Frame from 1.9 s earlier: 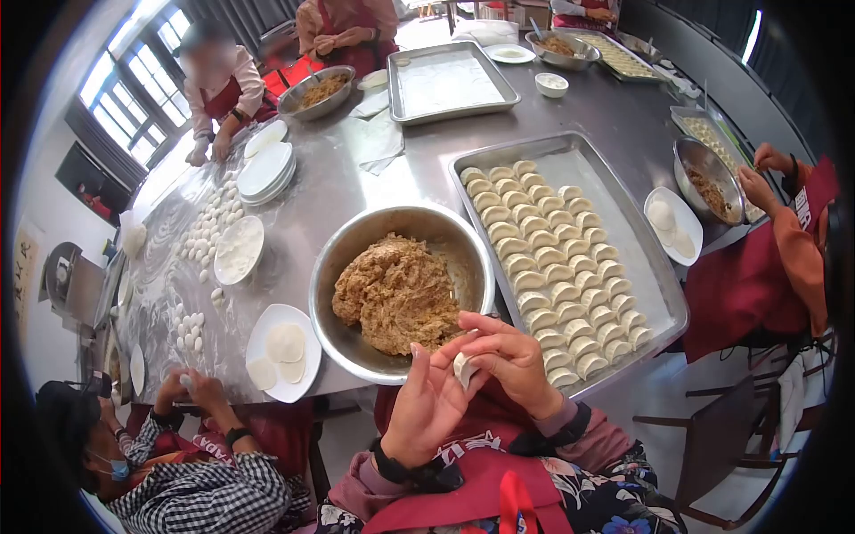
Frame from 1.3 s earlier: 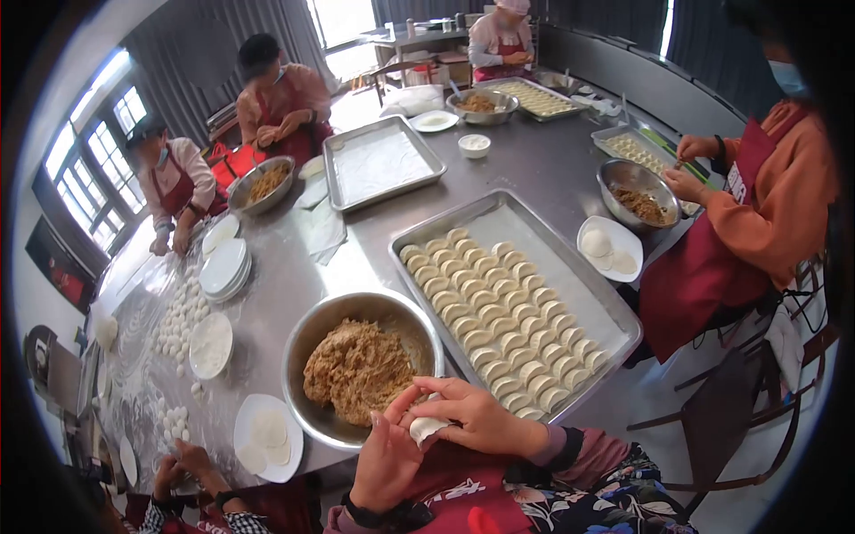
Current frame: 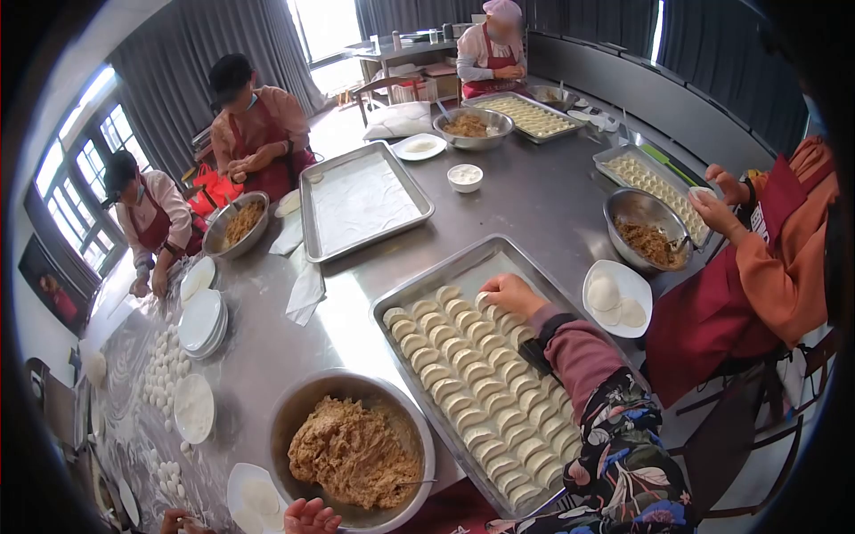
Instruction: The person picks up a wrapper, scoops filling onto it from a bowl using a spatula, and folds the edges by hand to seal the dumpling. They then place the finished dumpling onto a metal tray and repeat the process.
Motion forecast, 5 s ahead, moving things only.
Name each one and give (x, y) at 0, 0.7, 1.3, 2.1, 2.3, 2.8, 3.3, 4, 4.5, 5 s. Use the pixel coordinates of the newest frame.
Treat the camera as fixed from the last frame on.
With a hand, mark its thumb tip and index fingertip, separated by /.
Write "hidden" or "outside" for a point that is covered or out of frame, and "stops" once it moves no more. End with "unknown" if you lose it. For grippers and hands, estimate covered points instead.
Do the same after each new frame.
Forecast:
round dough wrapper / dumpling: (247, 519) (247, 519) (247, 519) (241, 525) (243, 524) (284, 509) (315, 527) (322, 522) (304, 517) (289, 523)
flat metal filling spatula: (417, 483) (417, 483) (417, 483) (407, 489) (390, 495) (339, 524) (407, 510) (407, 510) (374, 521) (394, 500)
left hand: (287, 517)/(300, 499) (288, 526)/(300, 509) (236, 514)/(233, 511) (239, 523)/(230, 517) (241, 523)/(235, 521) (281, 518)/(272, 495) (305, 529)/(312, 511) (306, 519)/(317, 504) (286, 516)/(295, 497) (293, 527)/(281, 505)
right hand: (484, 300)/(481, 294) (487, 298)/(482, 296) (500, 279)/(491, 273) (412, 501)/(405, 493) (389, 509)/(384, 503) outside/(335, 525) (331, 531)/(327, 526) (345, 529)/(349, 525) outside/(366, 529) (403, 512)/(396, 504)

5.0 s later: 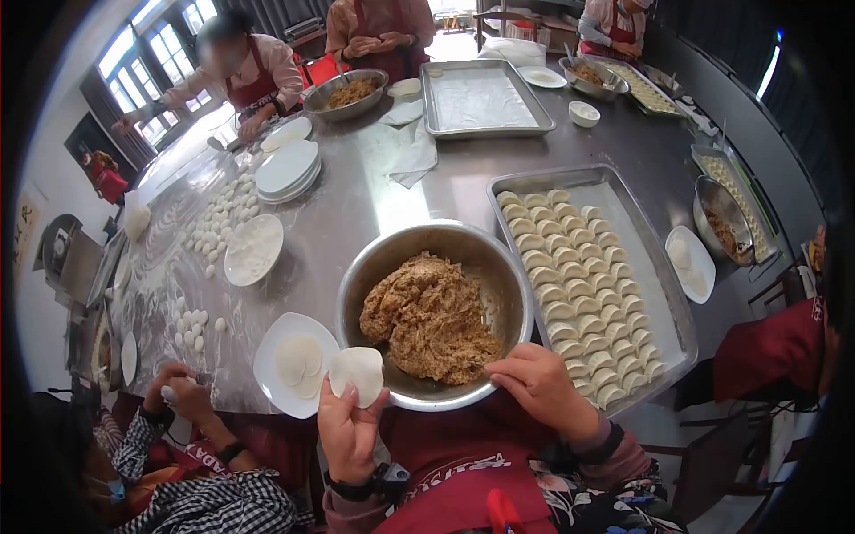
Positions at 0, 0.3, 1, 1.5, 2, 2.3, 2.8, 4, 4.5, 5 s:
round dough wrapper / dumpling: (355, 375) (371, 385) (366, 385) (374, 383) (414, 366) (408, 368) (387, 369) hidden (396, 373) (391, 373)
flat metal filling spatula: (484, 368) (489, 358) (491, 332) (495, 337) (447, 377) (434, 391) (490, 350) (492, 356) (467, 353) (415, 394)
left hand: (351, 385)/(343, 357) (360, 391)/(355, 368) (349, 396)/(353, 372) (347, 393)/(358, 369) (360, 371)/(404, 344) (351, 375)/(400, 348) (332, 381)/(374, 354) unknown
right hand: (499, 379)/(495, 367) (501, 360)/(497, 353) (507, 331)/(500, 325) (521, 326)/(509, 323) (486, 417)/(468, 407) (472, 432)/(452, 423) (539, 348)/(527, 346) (505, 362)/(501, 354) (522, 362)/(510, 354) (464, 434)/(440, 424)

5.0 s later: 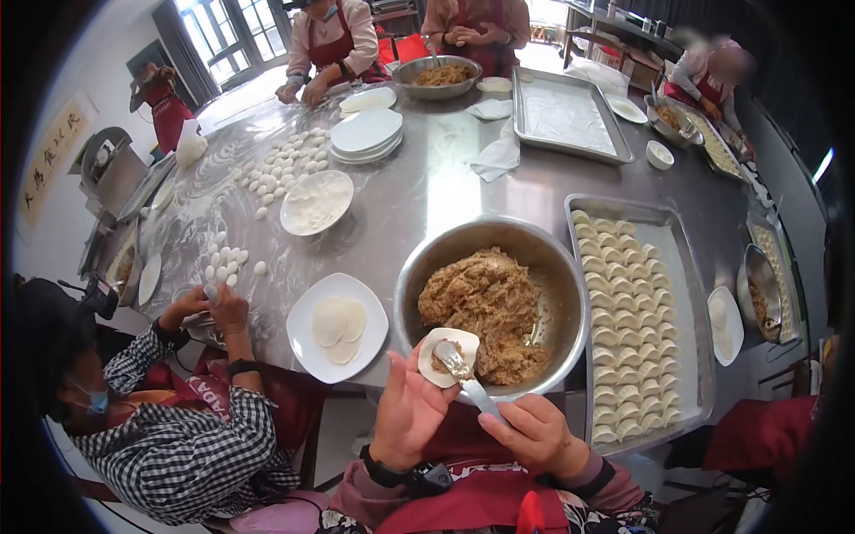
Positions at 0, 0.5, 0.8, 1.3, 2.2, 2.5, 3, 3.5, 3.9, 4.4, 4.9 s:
round dough wrapper / dumpling: (448, 356) (453, 366) (486, 383) (477, 401) (491, 387) (489, 391) (484, 392) (483, 394) (484, 401) (482, 397) (481, 395)
flat metal filling spatula: (470, 383) (532, 362) (543, 364) (561, 368) stops
left hand: (390, 352)/(440, 333) (399, 354)/(443, 342) (439, 364)/(482, 359) (492, 413)/(497, 380) (488, 403)/(485, 365) (491, 405)/(491, 370) (488, 400)/(490, 371) (484, 398)/(486, 373) (493, 412)/(498, 387) (482, 405)/(488, 378) (485, 400)/(487, 370)
right hand: (506, 433)/(490, 418) (558, 375)/(557, 365) (520, 404)/(520, 381) (490, 405)/(493, 397) (507, 398)/(516, 379) (509, 401)/(516, 392) (507, 399)/(516, 390) (507, 401)/(511, 391) stops

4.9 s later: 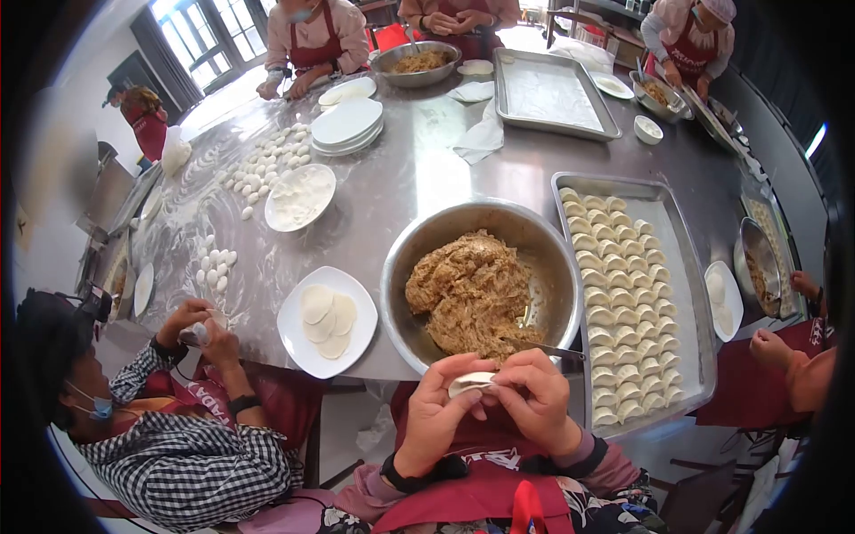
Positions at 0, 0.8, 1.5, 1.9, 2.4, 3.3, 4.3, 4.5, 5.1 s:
left hand: (477, 388)/(477, 358) (471, 390)/(465, 355) (470, 390)/(466, 357) (472, 392)/(478, 364) (466, 385)/(463, 349) (484, 403)/(474, 357) (467, 404)/(457, 342) (477, 403)/(467, 340) (493, 413)/(499, 363)
right hand: (493, 388)/(498, 379) (488, 390)/(493, 381) (483, 388)/(485, 379) (479, 387)/(488, 378) (481, 385)/(486, 377) (487, 381)/(493, 373) (456, 386)/(444, 367) (472, 380)/(457, 367) (480, 391)/(471, 383)

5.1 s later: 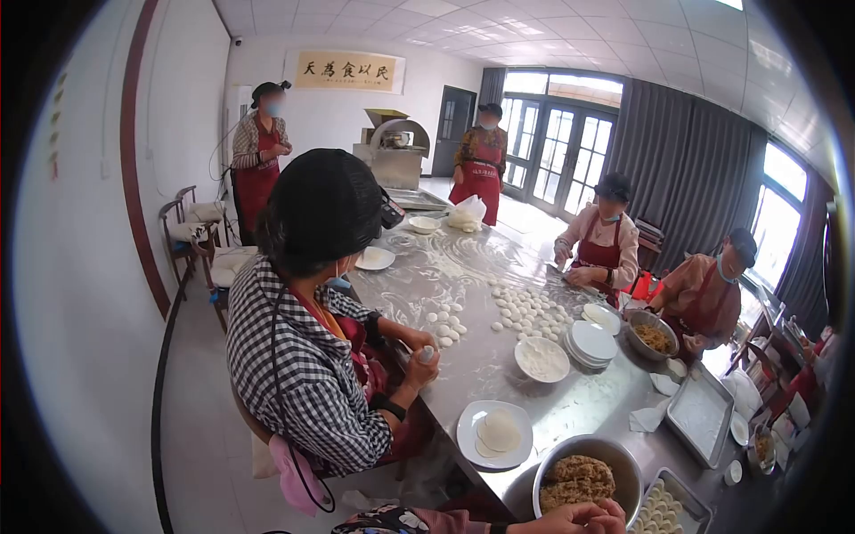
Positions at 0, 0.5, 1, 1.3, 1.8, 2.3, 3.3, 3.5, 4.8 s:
round dough wrapper / dumpling: hidden (593, 523) (610, 505) (600, 509) (604, 516) (602, 518) (571, 524) stops
left hand: (590, 533)/(609, 516) (603, 527)/(608, 513) (612, 501)/(618, 500) (604, 498)/(616, 497) (602, 496)/(617, 501) (598, 491)/(610, 506) (588, 498)/(595, 518) (584, 499)/(592, 516) (581, 502)/(592, 518)
right hand: (593, 522)/(592, 517) (603, 520)/(604, 511) (613, 509)/(615, 500) (606, 505)/(613, 494) (611, 514)/(616, 503) (609, 518)/(617, 504) (577, 526)/(577, 520) stops

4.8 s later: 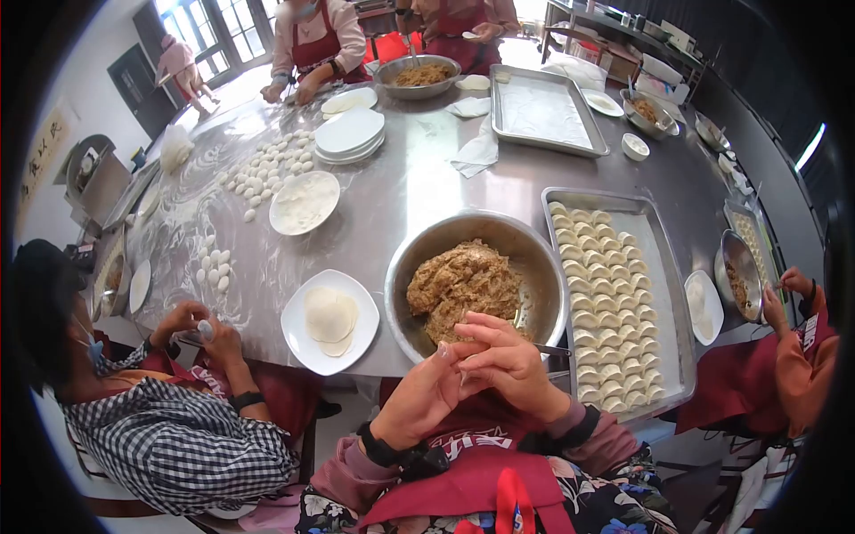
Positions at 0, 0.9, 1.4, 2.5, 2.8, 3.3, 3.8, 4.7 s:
round dough wrapper / dumpling: (461, 374) (517, 358) (588, 366) (621, 222) (620, 224) (622, 227) hidden hidden
left hand: (446, 342)/(485, 342) (482, 336)/(523, 333) (569, 329)/(587, 327) (428, 315)/(443, 303) (437, 312)/(451, 302) (426, 323)/(438, 310) (417, 345)/(424, 333) (392, 329)/(399, 315)
right hand: (471, 374)/(464, 366) (530, 350)/(522, 325) (581, 370)/(588, 341) (625, 222)/(622, 218) (624, 223)/(622, 217) (627, 225)/(627, 223) (629, 221)/(626, 221) (523, 367)/(511, 363)

